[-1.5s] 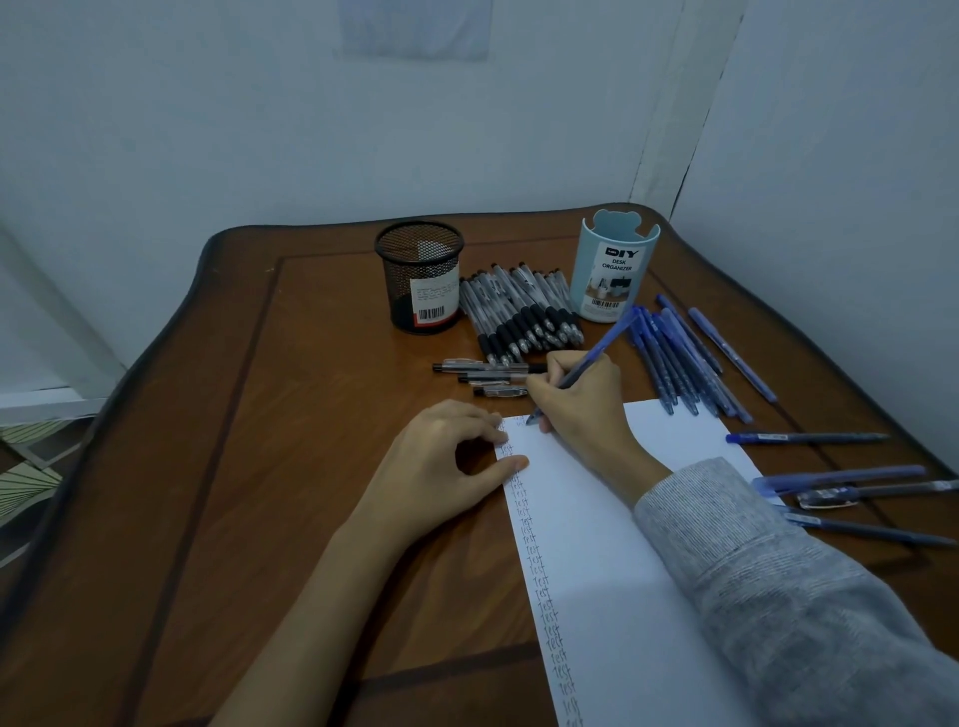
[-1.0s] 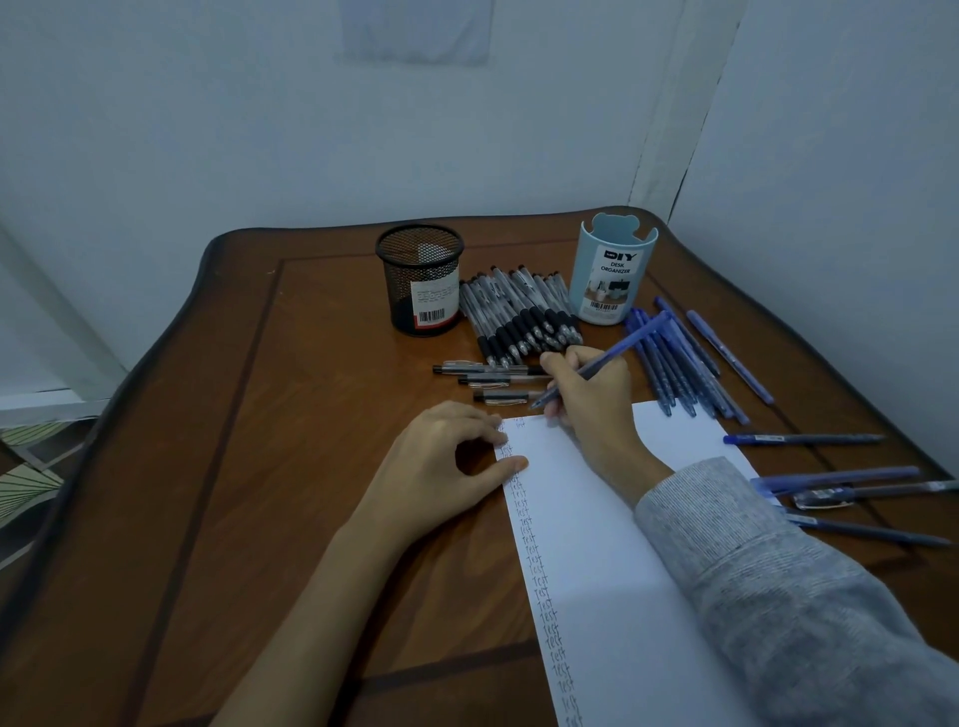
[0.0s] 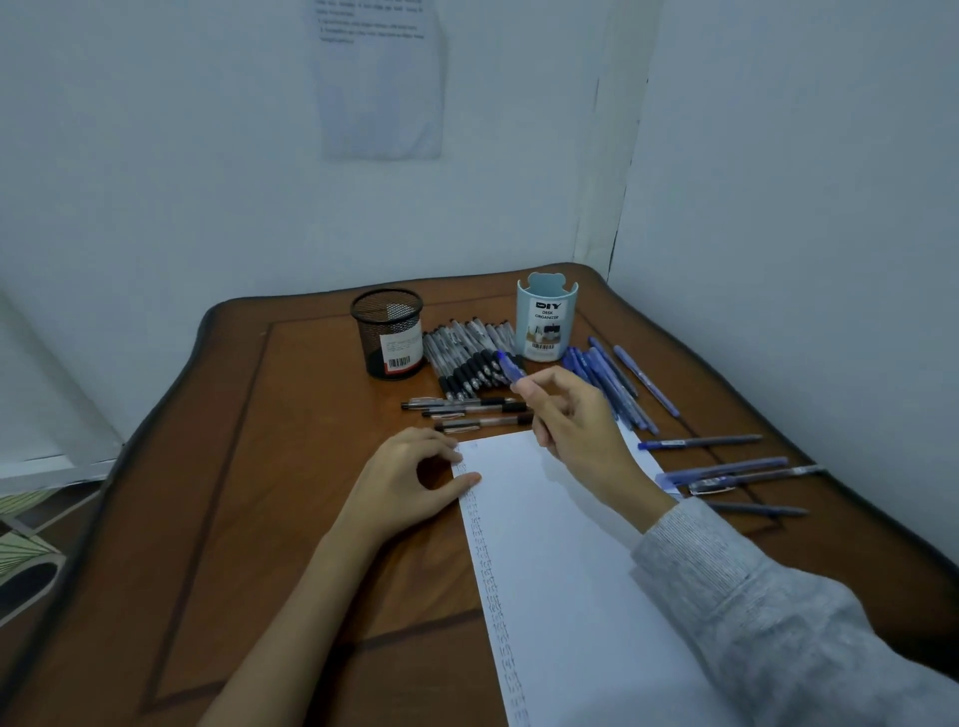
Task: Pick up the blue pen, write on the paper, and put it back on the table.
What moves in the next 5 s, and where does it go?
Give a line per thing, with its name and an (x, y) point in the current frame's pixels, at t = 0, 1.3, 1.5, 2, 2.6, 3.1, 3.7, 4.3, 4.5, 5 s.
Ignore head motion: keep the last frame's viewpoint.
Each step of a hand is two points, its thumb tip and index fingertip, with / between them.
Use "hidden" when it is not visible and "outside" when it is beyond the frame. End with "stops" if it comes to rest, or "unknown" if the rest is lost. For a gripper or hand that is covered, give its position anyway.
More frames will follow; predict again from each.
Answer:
blue retractable pen: (518, 378) (644, 379) (642, 379) hidden hidden hidden hidden hidden hidden hidden
blue retractable pen: (701, 442) (701, 442) (701, 442) (679, 404) (554, 424) (551, 393) (522, 396) stops
left hand: (479, 479)/(465, 463) (485, 481)/(468, 461) (481, 485)/(468, 463) (486, 487)/(468, 464) (463, 465)/(467, 462) (472, 471)/(464, 453) stops
right hand: (520, 379)/(514, 391) (648, 383)/(641, 377) (663, 425)/(656, 419) (628, 395)/(625, 389) (499, 427)/(523, 421) (494, 377)/(511, 410) (494, 405)/(502, 419) stops

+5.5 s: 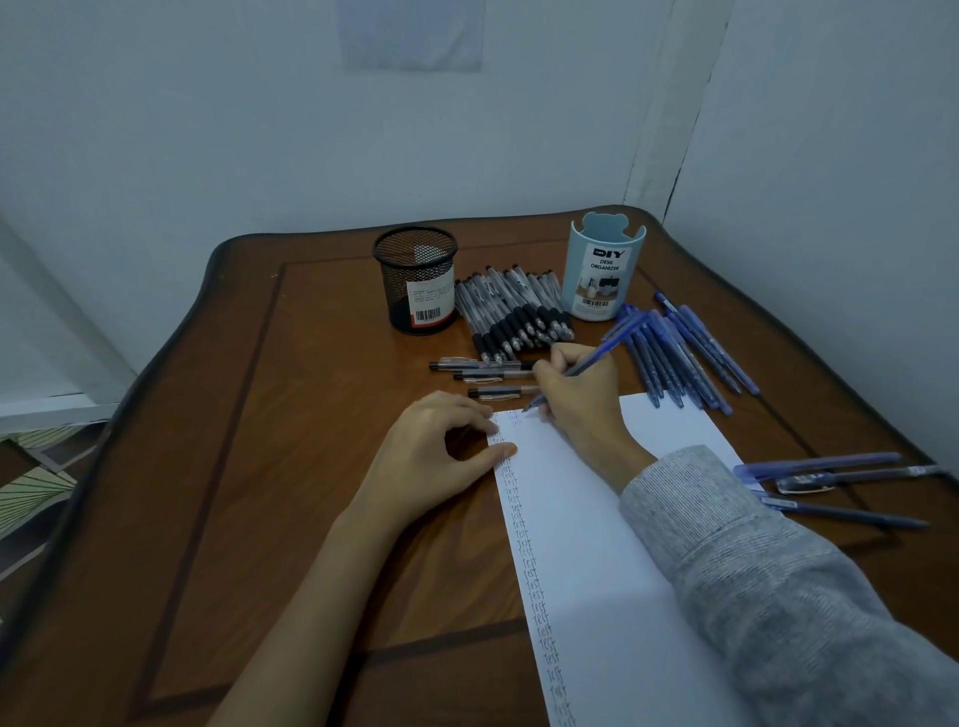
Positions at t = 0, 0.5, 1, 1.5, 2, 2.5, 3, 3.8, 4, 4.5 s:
blue retractable pen: (587, 361) (559, 360) (556, 353) (701, 316) (718, 351) (739, 363) hidden hidden hidden hidden
light blue capped pen: (820, 465) (820, 465) (820, 465) (820, 465) (820, 465) (820, 465) (831, 483) (743, 432) (718, 451) (704, 447)
translucent blue pen cap: (758, 471) (758, 471) (758, 471) (758, 471) (758, 471) (758, 471) (755, 471) (677, 403) (647, 430) (615, 424)
left hand: (513, 447)/(502, 425) (513, 448)/(503, 426) (520, 453)/(503, 427) (525, 459)/(504, 436) (527, 460)/(502, 434) (524, 435)/(514, 432) (577, 463)/(566, 439) (522, 430)/(538, 426) (500, 432)/(513, 428) (500, 441)/(510, 434)
right hand: (538, 368)/(558, 384) (554, 323)/(526, 337) (562, 341)/(527, 334) (689, 315)/(697, 297) (724, 346)/(720, 336) (859, 428)/(840, 414) (764, 447)/(753, 436) (682, 408)/(667, 389) (646, 423)/(644, 432) (623, 422)/(641, 411)

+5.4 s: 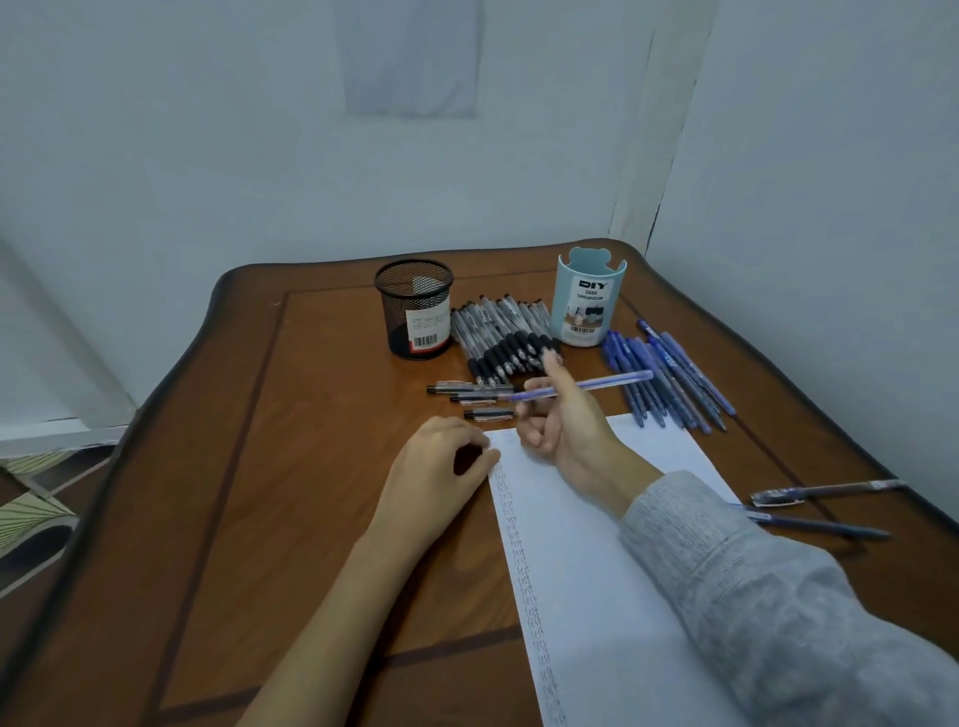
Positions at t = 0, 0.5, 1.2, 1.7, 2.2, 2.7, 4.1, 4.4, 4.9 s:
light blue capped pen: (577, 387) (560, 388) (556, 393) (564, 391) (562, 392) (576, 385) (725, 421) (736, 416) (733, 415)
translucent blue pen cap: hidden hidden hidden hidden hidden hidden (601, 449) (602, 428) (601, 420)
left hand: (498, 447)/(493, 437) (490, 444)/(492, 437) (491, 444)/(492, 436) (491, 444)/(492, 437) (492, 444)/(492, 435) (491, 443)/(491, 434) (630, 455)/(601, 450) (610, 429)/(617, 421) (617, 428)/(619, 413)
right hand: (539, 354)/(522, 391) (518, 397)/(538, 418) (516, 406)/(531, 420) (524, 404)/(536, 420) (526, 405)/(541, 418) (525, 373)/(543, 406) (715, 395)/(689, 411) (730, 392)/(705, 405) (725, 393)/(698, 400)

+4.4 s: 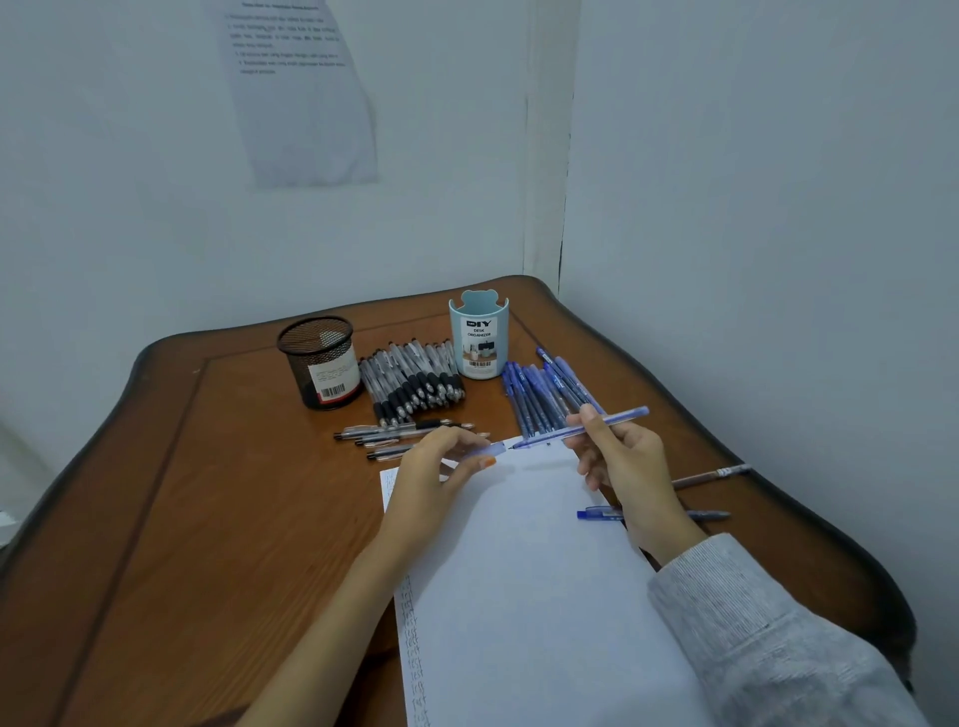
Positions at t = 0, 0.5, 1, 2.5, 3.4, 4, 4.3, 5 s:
light blue capped pen: (578, 429) (571, 428) (560, 437) (581, 387) hidden hidden hidden hidden
clear silver capped pen: (701, 478) (701, 478) (701, 478) (701, 478) (573, 452) (553, 474) (517, 460) (464, 423)
translucent blue pen cap: (484, 453) (480, 446) (508, 444) hidden hidden hidden hidden hidden
clear pen cap: (637, 495) (637, 495) (637, 495) (637, 495) (522, 437) (457, 460) stops
left hand: (488, 453)/(491, 445) (489, 451)/(491, 437) (500, 455)/(504, 439) (521, 480)/(518, 472) (430, 486)/(439, 468) (393, 519)/(401, 474) (394, 520)/(401, 474) (397, 508)/(397, 479)
right hand: (583, 407)/(566, 421) (575, 408)/(557, 418) (548, 430)/(536, 428) (606, 415)/(605, 415) (541, 440)/(530, 429) (476, 468)/(502, 448) (501, 418)/(458, 414) (394, 413)/(419, 442)

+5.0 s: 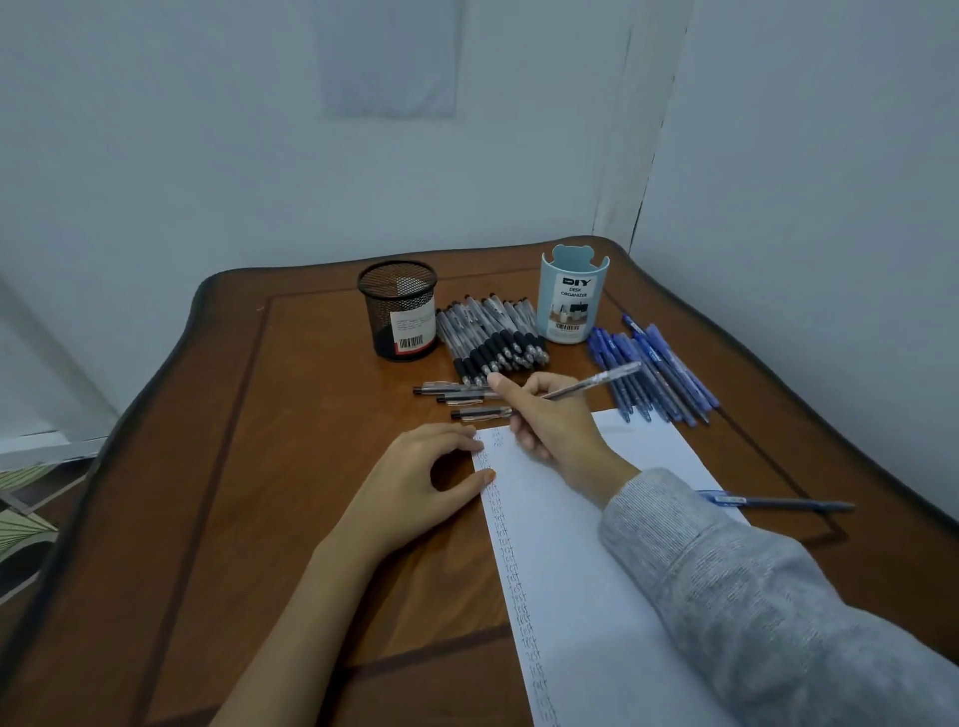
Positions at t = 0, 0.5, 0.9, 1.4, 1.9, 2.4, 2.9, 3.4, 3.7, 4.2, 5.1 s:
clear silver capped pen: (569, 390) (552, 389) (545, 393) (548, 394) (552, 395) (552, 393) (613, 369) (690, 389) (668, 388) (683, 379) (656, 380)
clear pen cap: (558, 428) (558, 428) (558, 428) (558, 428) (558, 428) (558, 428) (558, 428) (558, 428) (558, 428) (564, 416) (588, 395)
left hand: (493, 474)/(488, 443) (492, 476)/(488, 440) (494, 476)/(485, 441) (494, 476)/(484, 443) (494, 478)/(484, 442) (493, 476)/(484, 441) (492, 478)/(483, 444) (495, 470)/(489, 445) (520, 437)/(518, 416) (577, 418)/(574, 413) (576, 399)/(590, 392)
right hand: (492, 372)/(520, 405) (497, 389)/(518, 416) (507, 407)/(521, 424) (511, 408)/(523, 423) (512, 409)/(527, 423) (514, 406)/(524, 422) (558, 339)/(568, 381) (641, 374)/(634, 399) (620, 395)/(614, 391) (652, 375)/(630, 381) (616, 384)/(601, 382)

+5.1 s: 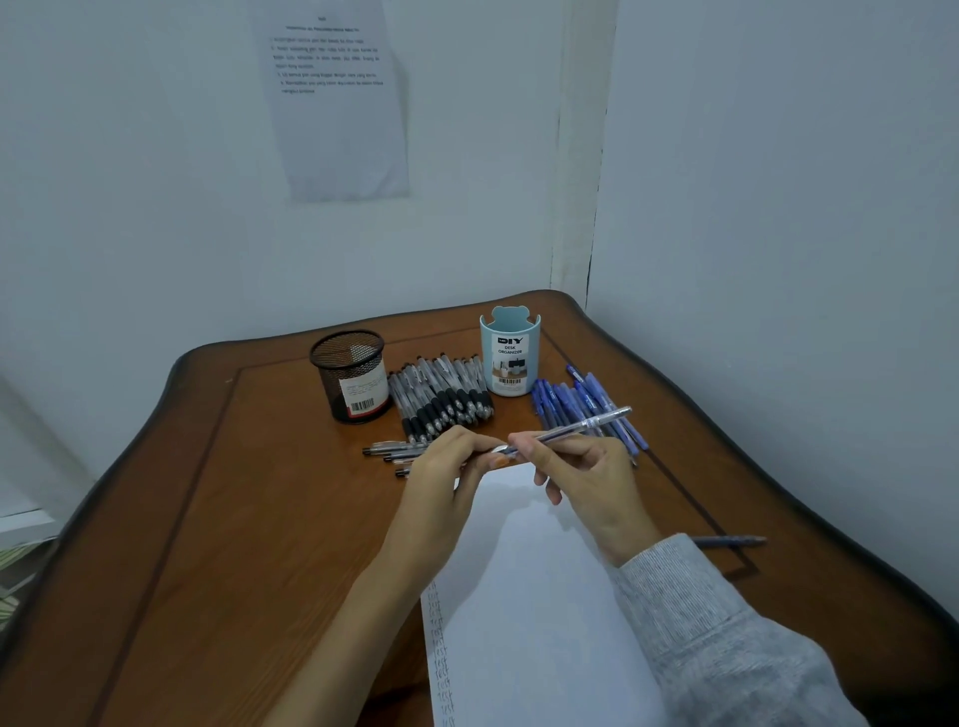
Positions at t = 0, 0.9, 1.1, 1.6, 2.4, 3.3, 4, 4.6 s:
clear silver capped pen: (557, 433) (611, 401) (593, 410) (595, 421) stops
blue retractable pen: (716, 541) (716, 541) (716, 541) (716, 541) (648, 522) (493, 437) (467, 450) (465, 453)
left hand: (494, 454)/(507, 446) (539, 504)/(532, 473) (540, 505)/(534, 474) (541, 515)/(537, 521) (479, 523)/(489, 491) (429, 541)/(430, 511) stops
right hand: (521, 439)/(512, 437) (637, 425)/(640, 422) (609, 427)/(611, 433) (621, 455)/(619, 456) (538, 533)/(594, 525) (451, 416)/(464, 462) (452, 464)/(465, 478) (449, 469)/(461, 482)

